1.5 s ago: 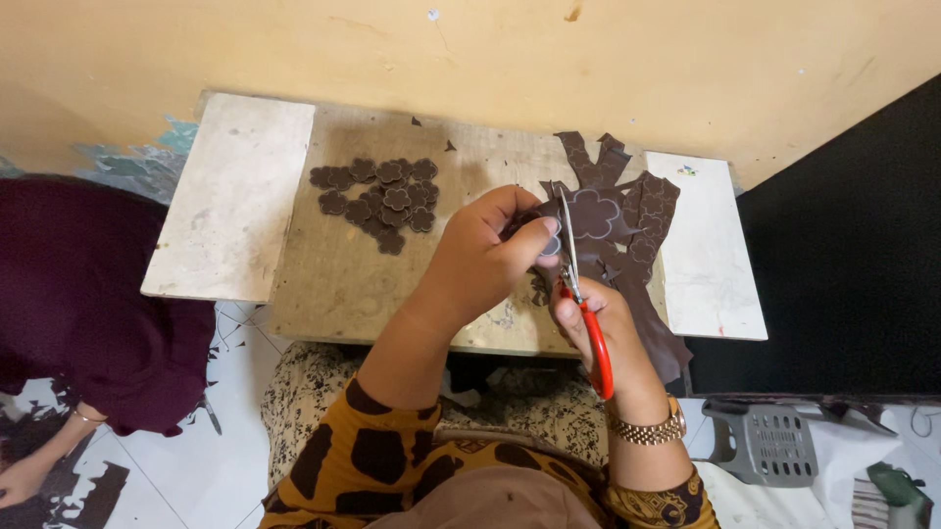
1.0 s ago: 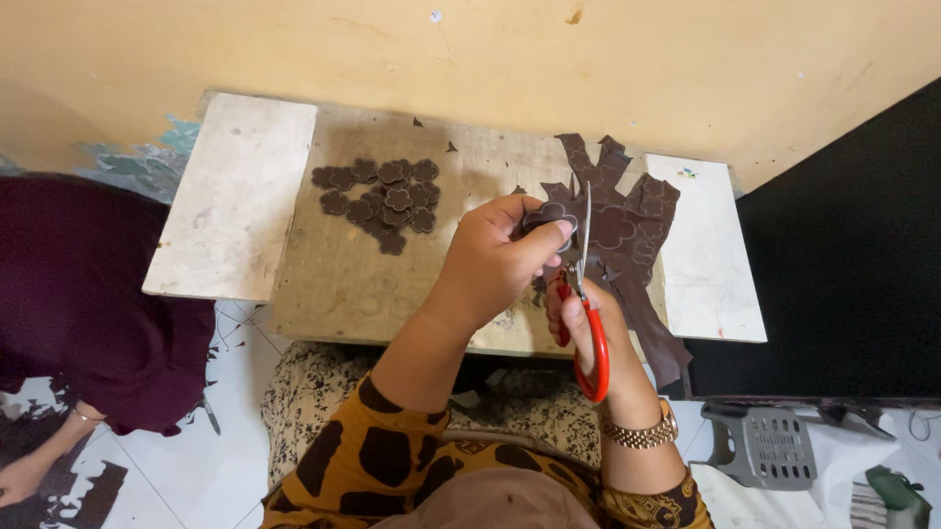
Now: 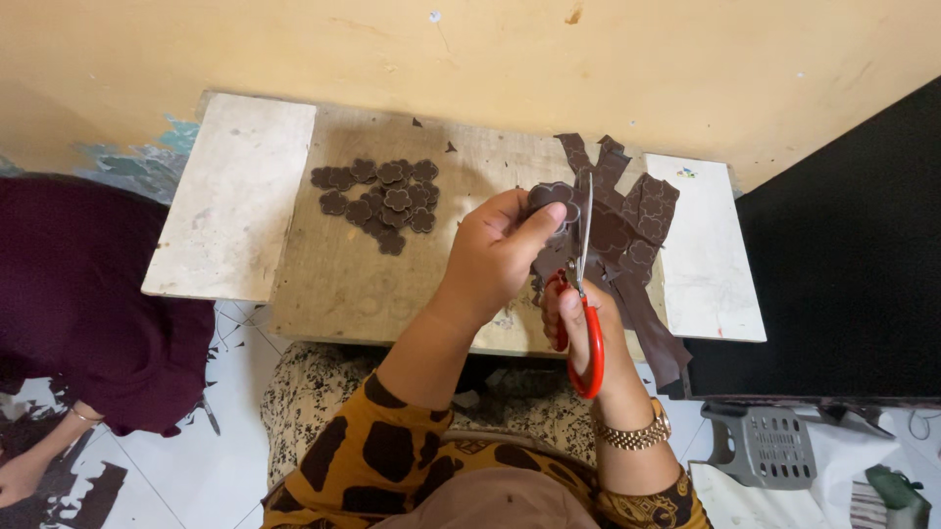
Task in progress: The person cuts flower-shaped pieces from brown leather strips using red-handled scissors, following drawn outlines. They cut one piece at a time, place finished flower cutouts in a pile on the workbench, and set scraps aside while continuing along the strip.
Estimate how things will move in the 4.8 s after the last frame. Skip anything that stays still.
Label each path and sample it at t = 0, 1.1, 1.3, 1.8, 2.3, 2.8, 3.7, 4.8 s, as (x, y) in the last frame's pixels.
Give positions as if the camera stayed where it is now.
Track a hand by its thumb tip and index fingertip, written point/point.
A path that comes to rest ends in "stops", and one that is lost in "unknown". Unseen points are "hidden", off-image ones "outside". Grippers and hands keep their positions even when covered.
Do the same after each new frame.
brown leather flower cutout: (554, 210) (551, 208) (555, 220) (548, 213) (546, 215) (553, 215) (569, 237) (574, 244)
left hand: (556, 211)/(559, 220) (556, 209)/(556, 207) (561, 220)/(560, 224) (551, 220)/(551, 227) (551, 222)/(550, 228) (557, 225)/(555, 229) (569, 234)/(568, 241) (570, 235)/(572, 239)
right hand: (568, 292)/(547, 311) (568, 298)/(553, 317) (570, 299)/(554, 321) (570, 302)/(560, 326) (569, 302)/(553, 324) (574, 303)/(551, 321) (593, 302)/(541, 315) (593, 309)/(557, 323)

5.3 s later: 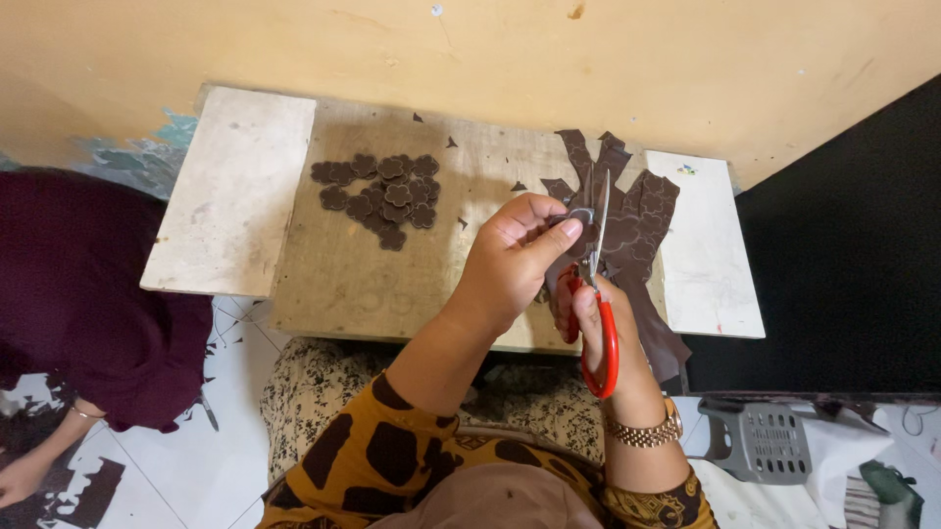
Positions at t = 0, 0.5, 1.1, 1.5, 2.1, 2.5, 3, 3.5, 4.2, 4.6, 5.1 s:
red-handled scissors: (588, 275) (582, 278) (565, 280) (545, 275) (518, 280) (499, 283) (487, 209) (526, 133) (673, 187) (689, 206) (599, 243)
brown leather flower cutout: (570, 228) (562, 231) (532, 229) (522, 209) (374, 196) hidden hidden hidden hidden hidden hidden
brown leather piece with flower outline: hidden hidden hidden (520, 253) (442, 278) (435, 273) (421, 271) (494, 151) (570, 170) (586, 203) (554, 183)
left hand: (572, 228)/(567, 229) (566, 223)/(563, 223) (538, 221)/(539, 220) (512, 207)/(528, 192) (396, 188)/(349, 159) (452, 274)/(429, 244) (436, 281)/(416, 252) (483, 148)/(490, 128) (550, 196)/(562, 195) (553, 228)/(551, 177) (558, 192)/(565, 182)
right hand: (586, 288)/(563, 311) (576, 294)/(565, 319) (556, 291)/(557, 319) (521, 286)/(528, 301) (498, 303)/(508, 304) (486, 308)/(495, 302) (513, 238)/(523, 220) (536, 176)/(560, 155) (611, 206)/(610, 207) (602, 219)/(631, 217) (564, 262)/(568, 256)

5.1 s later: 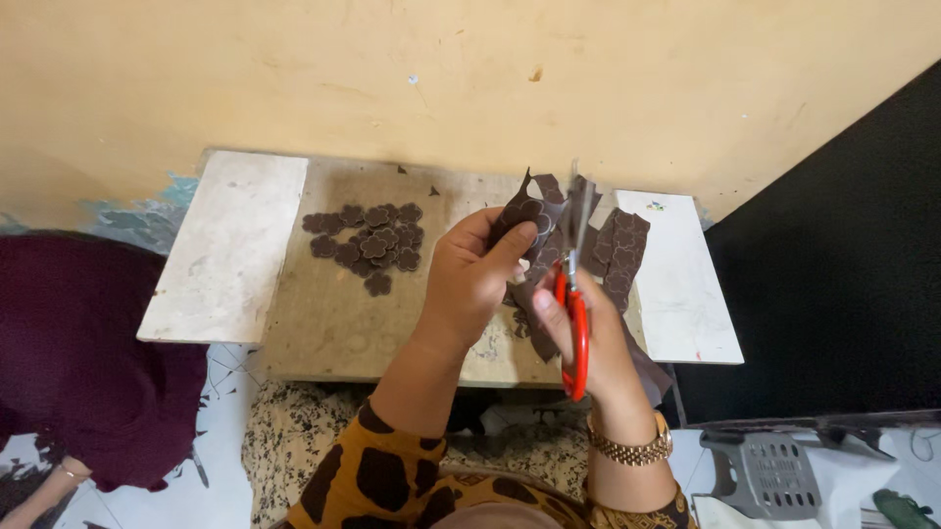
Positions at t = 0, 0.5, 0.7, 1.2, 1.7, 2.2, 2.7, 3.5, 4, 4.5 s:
red-handled scissors: (570, 276) (556, 282) (556, 284) (558, 291) (555, 295) (555, 301) stops
brown leather piece with flower outline: (525, 223) (532, 226) (535, 228) (530, 228) (520, 230) (511, 227) (514, 233) (508, 237) (515, 243) (527, 247)
left hand: (527, 231)/(534, 222) (534, 233)/(530, 244) (536, 235)/(533, 247) (531, 238)/(528, 246) (522, 238)/(517, 249) (517, 233)/(515, 239) (524, 239)/(520, 246) (519, 243)/(514, 247) (524, 251)/(521, 253) (533, 250)/(531, 245)
right hand: (538, 295)/(543, 290) (557, 301)/(523, 304) (558, 299)/(528, 312) (555, 308)/(542, 324) (547, 308)/(541, 331) (540, 314)/(545, 336) (549, 319)/(542, 336) (548, 326)/(549, 348) (548, 330)/(540, 343) (554, 324)/(537, 333)

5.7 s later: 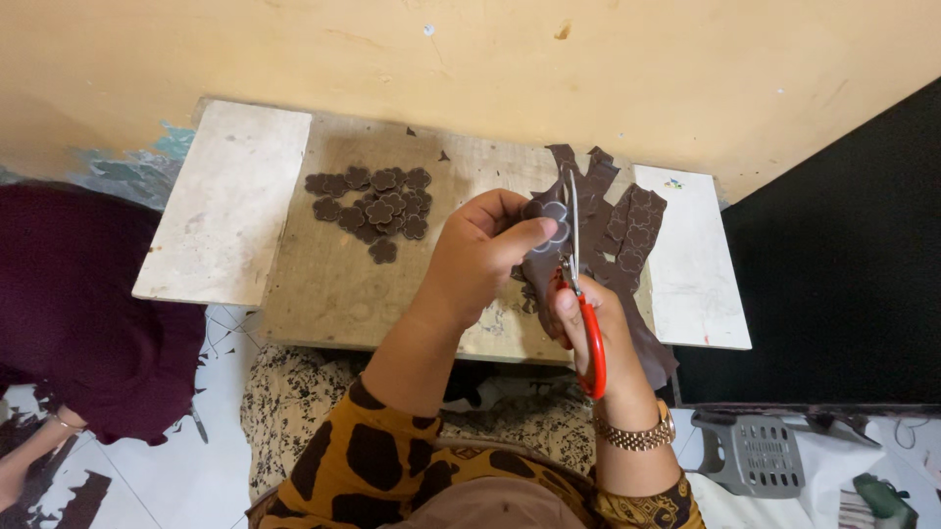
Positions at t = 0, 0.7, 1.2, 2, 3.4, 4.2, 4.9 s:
brown leather piece with flower outline: (545, 223) (526, 201) (534, 212) (535, 214) (546, 199) (532, 203) (528, 207)
left hand: (547, 223)/(543, 219) (532, 207)/(533, 208) (542, 218)/(545, 217) (544, 219)/(543, 226) (552, 218)/(552, 217) (538, 220)/(538, 221) (536, 223)/(538, 224)

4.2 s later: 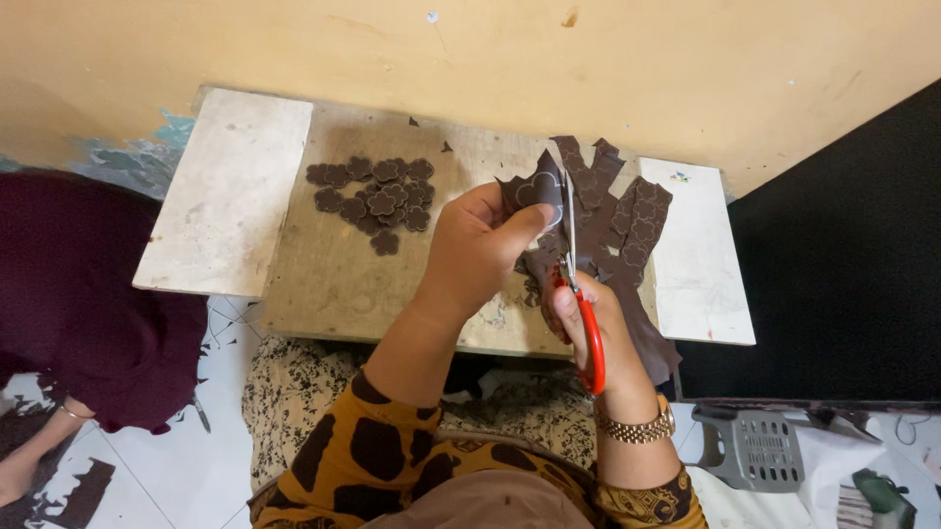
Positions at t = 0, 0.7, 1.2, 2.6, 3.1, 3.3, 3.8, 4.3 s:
brown leather piece with flower outline: (537, 195) (533, 199) (535, 202) (560, 218) (555, 217) (552, 219) (532, 210) (529, 206)
left hand: (542, 213)/(542, 214) (540, 216)/(542, 216) (544, 212)/(542, 204) (567, 215)/(567, 224) (559, 214)/(563, 219) (558, 213)/(561, 218) (543, 216)/(537, 203) (536, 208)/(541, 203)
right hand: (562, 291)/(558, 315) (561, 297)/(550, 314) (562, 299)/(550, 317) (580, 288)/(551, 304) (576, 289)/(563, 316) (574, 292)/(564, 320) (560, 290)/(559, 319) (567, 287)/(545, 307)

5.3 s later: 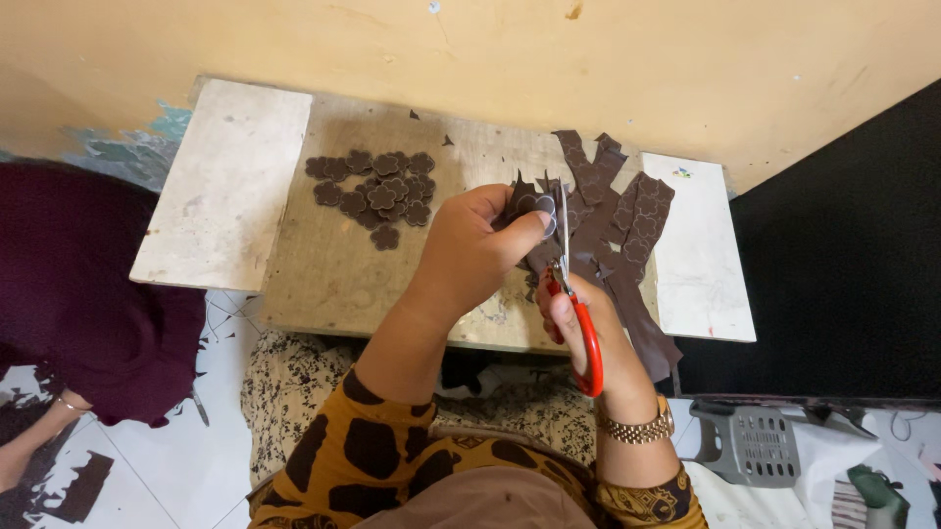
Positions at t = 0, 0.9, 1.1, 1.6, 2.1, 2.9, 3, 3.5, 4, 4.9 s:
brown leather piece with flower outline: (532, 209) (549, 199) (550, 198) (541, 202) (537, 208) (546, 210) (552, 214) (561, 216) (557, 215) (534, 217)
left hand: (542, 216)/(543, 224) (551, 214)/(554, 220) (552, 215)/(554, 220) (546, 220)/(546, 222) (538, 229)/(531, 238) (547, 219)/(547, 212) (551, 223)/(551, 215) (563, 228)/(550, 233) (556, 222)/(554, 216) (540, 214)/(544, 219)
right hand: (559, 300)/(546, 312) (571, 292)/(550, 308) (568, 290)/(553, 310) (565, 305)/(551, 312) (561, 309)/(556, 322) (578, 303)/(550, 321) (582, 300)/(551, 318) (578, 287)/(551, 303) (575, 290)/(559, 311) (558, 286)/(547, 314)

